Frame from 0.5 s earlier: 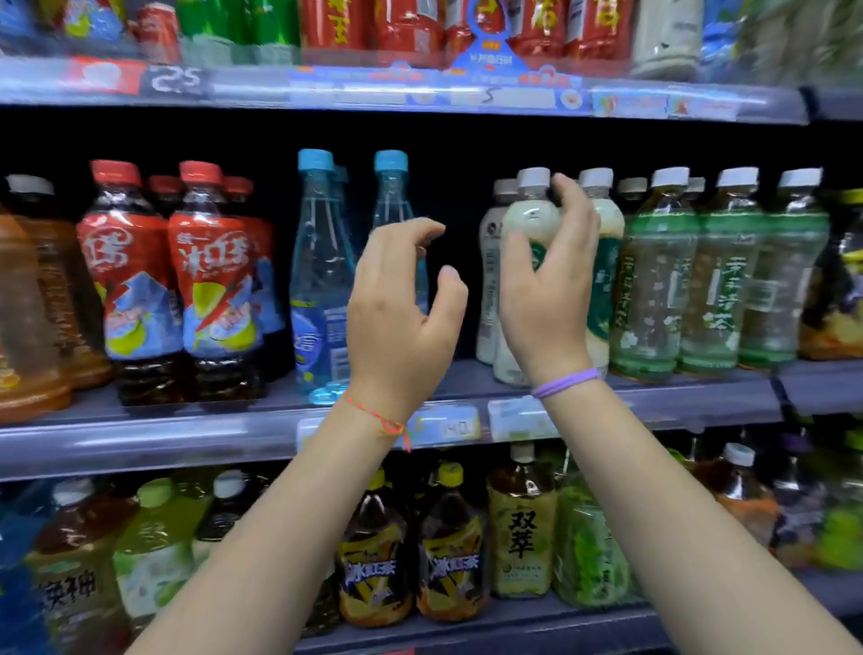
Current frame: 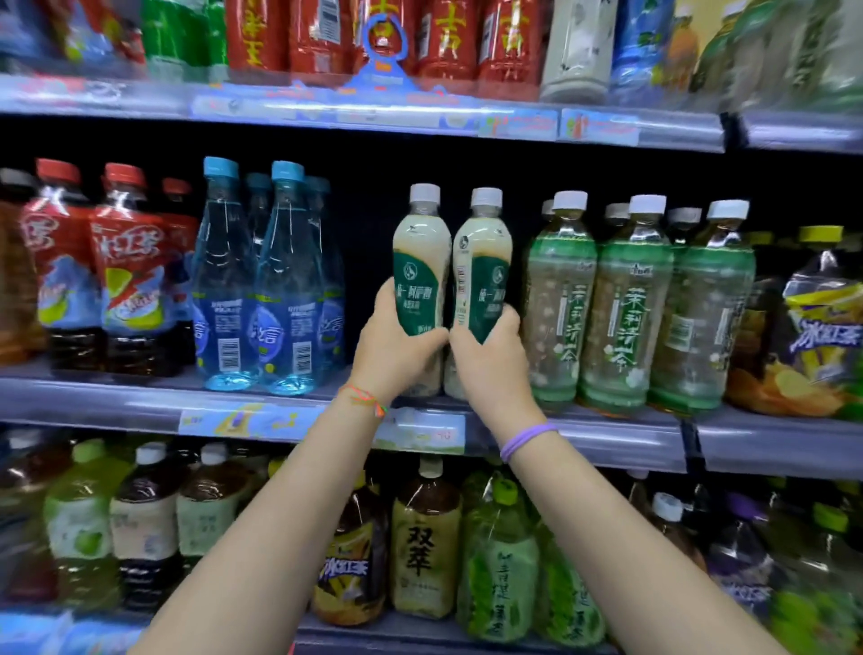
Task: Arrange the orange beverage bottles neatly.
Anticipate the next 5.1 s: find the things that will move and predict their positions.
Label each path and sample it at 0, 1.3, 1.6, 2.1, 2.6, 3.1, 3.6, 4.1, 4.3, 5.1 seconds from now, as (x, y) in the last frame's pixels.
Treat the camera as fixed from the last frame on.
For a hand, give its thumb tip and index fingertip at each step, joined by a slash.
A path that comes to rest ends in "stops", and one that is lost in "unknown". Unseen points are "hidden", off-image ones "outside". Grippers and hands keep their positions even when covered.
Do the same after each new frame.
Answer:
white milk tea bottle with green label: (421, 288) (380, 290) stops
white milk tea bottle with green label: (481, 290) (446, 296) (447, 295) (438, 295) stops
jasmine tea bottle with white cap: (558, 300) (558, 300) (558, 300) (558, 300) (557, 303) (540, 303) (560, 299) stops
jasmine tea bottle with white cap: (630, 305) (630, 305) (630, 305) (630, 305) (615, 306) (596, 306) (619, 299) stops
jasmine tea bottle with white cap: (705, 308) (705, 308) (705, 308) (705, 308) (705, 308) (705, 308) (705, 308) (697, 309) (695, 309) (683, 307)
left hand: (446, 332)/(409, 288) (400, 253)/(401, 268) (398, 263)/(391, 278) (544, 318)/(515, 251) (571, 253)/(530, 270) (540, 251)/(523, 267) (627, 281)/(574, 229) (655, 333)/(663, 268) (666, 332)/(669, 271) (731, 291)/(674, 292)
right hand: (453, 325)/(483, 306) (475, 266)/(436, 286) (478, 266)/(448, 284) (628, 273)/(644, 235) (665, 287)/(633, 300) (638, 276)/(588, 290) (721, 281)/(709, 254) (663, 324)/(698, 298) (673, 310)/(684, 298) (722, 281)/(651, 295)

